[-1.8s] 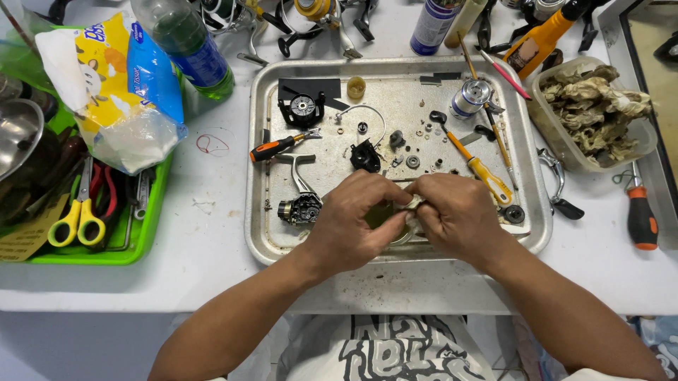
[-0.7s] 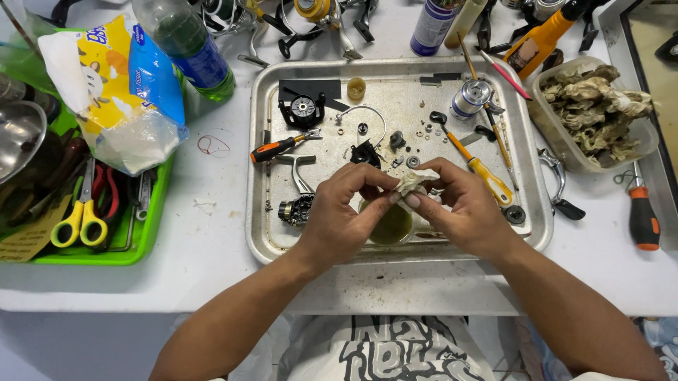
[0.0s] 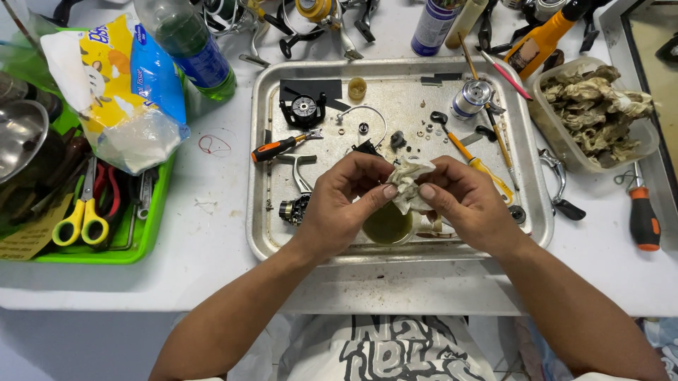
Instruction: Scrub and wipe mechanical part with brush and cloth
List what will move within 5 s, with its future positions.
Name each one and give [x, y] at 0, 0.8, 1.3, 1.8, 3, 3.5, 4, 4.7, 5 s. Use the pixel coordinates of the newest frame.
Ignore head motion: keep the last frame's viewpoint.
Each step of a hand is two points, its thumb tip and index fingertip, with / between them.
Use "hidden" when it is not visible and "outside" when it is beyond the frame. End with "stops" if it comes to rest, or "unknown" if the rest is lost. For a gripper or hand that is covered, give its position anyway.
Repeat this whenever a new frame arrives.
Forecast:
crumpled white tissue cloth: [408, 184] [405, 181] [402, 180] [406, 193] [399, 194] [401, 195] [412, 186] [391, 194] [394, 178]
tiny dark metal reel part: hidden hidden [419, 193] hidden hidden hidden hidden [407, 193] [461, 162]
left hand: [393, 189]/[390, 168] [403, 197]/[400, 169] [394, 185]/[395, 178] [400, 195]/[394, 167] [403, 208]/[406, 184] [402, 202]/[408, 187] [396, 191]/[405, 192] [398, 193]/[393, 174] [384, 184]/[393, 161]
right hand: [422, 189]/[414, 184] [414, 195]/[415, 181] [414, 203]/[423, 187] [413, 198]/[418, 184] [416, 203]/[417, 191] [420, 199]/[417, 188] [429, 185]/[426, 168] [416, 189]/[413, 185] [469, 165]/[474, 159]

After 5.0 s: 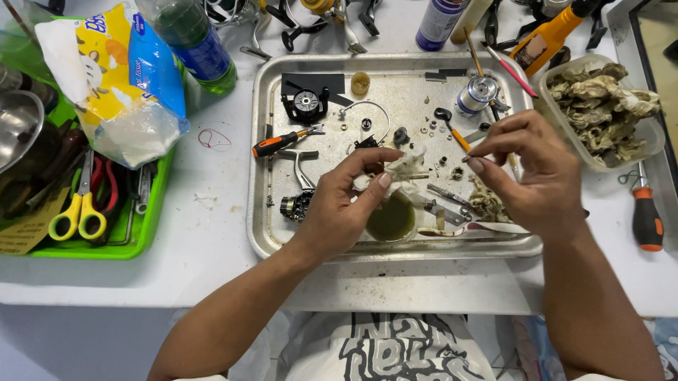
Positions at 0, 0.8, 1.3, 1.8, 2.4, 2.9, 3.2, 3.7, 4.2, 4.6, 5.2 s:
crumpled white tissue cloth: [398, 175] [369, 172] [336, 169] [346, 187] [356, 203] [359, 199] [359, 201] [360, 194] [362, 195] [353, 180] [352, 155]
white and pink toothbrush: [471, 228] [471, 228] [463, 226] [455, 180] [451, 167] [449, 165] [446, 167] [439, 190] [437, 188] [462, 144] [467, 55]
clear plastic cup of solvent: [391, 217] [391, 217] [391, 217] [385, 219] [383, 222] [393, 226] [393, 229] [395, 225] [396, 221] [417, 178] [421, 79]
left hand: [389, 181]/[398, 157] [378, 176]/[381, 162] [355, 171]/[361, 158] [368, 208]/[369, 193] [367, 206]/[373, 196] [375, 198]/[383, 199] [375, 201]/[382, 203] [369, 199]/[375, 198] [376, 198]/[379, 193] [386, 180]/[376, 157] [356, 168]/[350, 136]
right hand: [475, 162]/[480, 156] [455, 215]/[451, 202] [464, 242]/[465, 234] [462, 206]/[458, 198] [460, 206]/[458, 198] [461, 201]/[456, 198] [459, 197]/[447, 197] [418, 221]/[418, 205] [422, 204]/[416, 204] [449, 159]/[439, 160] [453, 71]/[448, 72]

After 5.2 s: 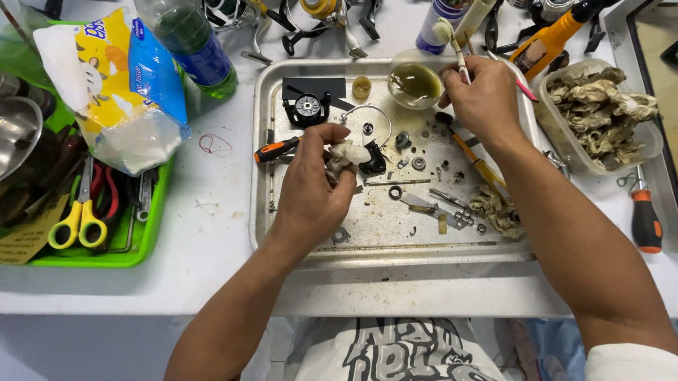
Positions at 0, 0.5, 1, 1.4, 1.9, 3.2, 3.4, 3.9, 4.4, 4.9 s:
crumpled white tissue cloth: [346, 158] [357, 158] [374, 173] [388, 165] [387, 170] [363, 184] [351, 179] [346, 181] [366, 168] [349, 178]
white and pink toothbrush: [459, 58] [444, 71] [449, 90] [420, 152] [436, 150] [496, 133] [492, 134] [487, 136] stops
clear plastic cup of solvent: [414, 81] [406, 91] stops
left hand: [350, 171]/[345, 139] [352, 165]/[349, 149] [355, 168]/[349, 170] [374, 167]/[379, 157] [381, 177]/[371, 162] [389, 190]/[375, 179] [382, 181]/[362, 181] [358, 179]/[371, 159] [369, 180]/[368, 160] [356, 185]/[368, 171]
right hand: [446, 73]/[442, 74] [432, 86]/[433, 84] [429, 98]/[425, 101] [387, 165]/[394, 170] [417, 167]/[410, 159] [489, 144]/[471, 144] [485, 144]/[470, 141] [482, 151]/[465, 135] stops

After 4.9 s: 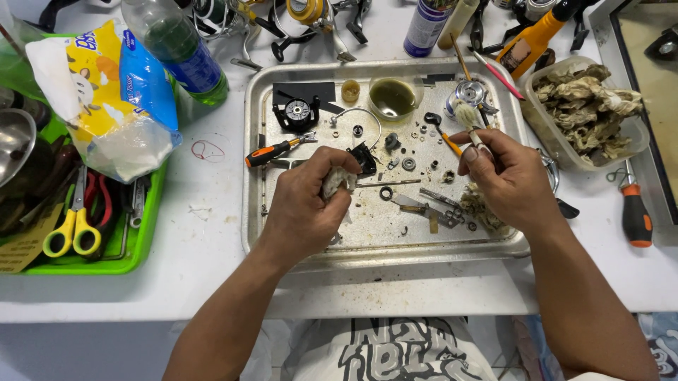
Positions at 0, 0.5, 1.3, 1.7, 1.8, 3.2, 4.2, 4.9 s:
crumpled white tissue cloth: [338, 182] [338, 188] [296, 136] [312, 133] [317, 146] [320, 144] [312, 144] [312, 145]
white and pink toothbrush: [476, 140] [472, 137] [455, 136] [466, 129] [463, 127] [478, 117] [487, 112] [460, 109]
left hand: [345, 189]/[356, 174] [342, 184]/[355, 179] [298, 140]/[279, 130] [311, 145]/[291, 110] [313, 146]/[310, 128] [326, 145]/[324, 125] [323, 142]/[324, 130] [319, 147]/[327, 135]
right hand: [468, 152]/[454, 139] [467, 151]/[458, 136] [457, 154]/[455, 133] [465, 149]/[463, 129] [465, 150]/[464, 128] [483, 127]/[485, 116] [482, 123]/[490, 109] [458, 131]/[464, 109]

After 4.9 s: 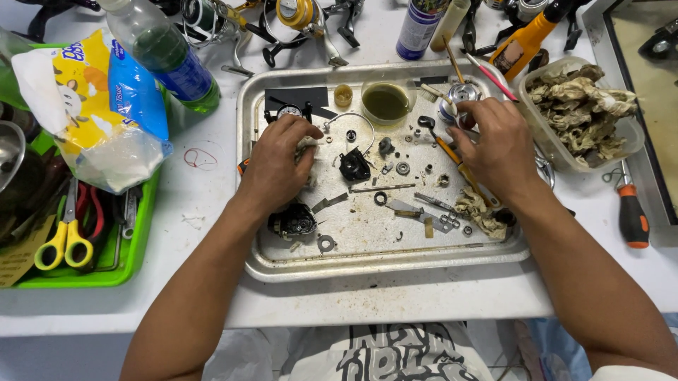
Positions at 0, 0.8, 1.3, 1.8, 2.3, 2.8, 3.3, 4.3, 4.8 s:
crumpled white tissue cloth: [307, 148] [312, 160] [310, 162] [302, 160] [308, 173] stops
white and pink toothbrush: [453, 110] [446, 100] [429, 110] [432, 148] [448, 148] [429, 190] [405, 218] [462, 176] [435, 188]
clear plastic cup of solvent: [387, 102] [387, 102] [387, 102] [387, 102] [387, 102] [388, 103] [390, 104] [377, 216] [373, 230]
left hand: [314, 150]/[321, 139] [321, 160]/[332, 148] [323, 164]/[332, 153] [320, 151]/[325, 143] [325, 138]/[327, 131] [372, 104]/[362, 94] [363, 93]/[367, 97] [357, 197]/[362, 194] [349, 220]/[353, 209]
right hand: [451, 132]/[457, 110] [438, 113]/[437, 102] [430, 119]/[434, 107] [421, 164]/[420, 155] [444, 166]/[444, 152] [436, 196]/[419, 183] [411, 223]/[403, 215] [451, 193]/[455, 184] [423, 209]/[417, 198]

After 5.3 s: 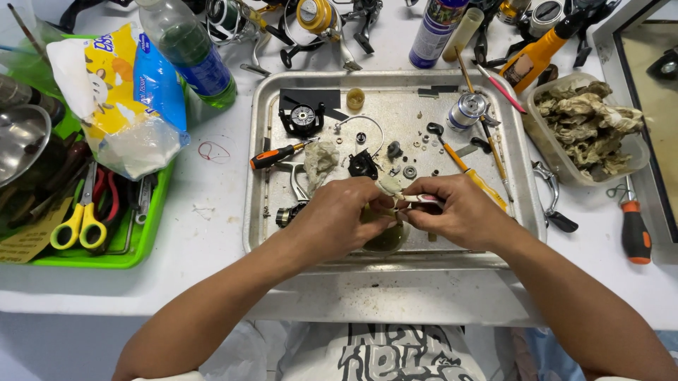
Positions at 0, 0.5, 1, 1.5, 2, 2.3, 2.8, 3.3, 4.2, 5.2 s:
white and pink toothbrush: [415, 198] [416, 200] [422, 193] [411, 199] [406, 212] [419, 196] [427, 211] [410, 221] [417, 223] [420, 222]
small brass gear shaft: [399, 211] [396, 213] [406, 212] [391, 209] [382, 214] [377, 217] [379, 217] [381, 217] [383, 212] [386, 210]
left hand: [386, 221]/[386, 209] [383, 217]/[382, 215] [276, 167]/[270, 178] [393, 220]/[384, 203] [383, 217]/[387, 193] [365, 221]/[369, 214] [365, 219]/[367, 216] [372, 224]/[370, 219] [370, 226]/[370, 222] [368, 229]/[366, 225]
right hand: [404, 218]/[398, 208] [404, 217]/[402, 205] [412, 210]/[406, 203] [401, 216]/[396, 205] [395, 220]/[391, 209] [423, 212]/[417, 190] [451, 231]/[438, 205] [449, 246]/[424, 224] [440, 256]/[433, 232] [439, 249]/[438, 232]

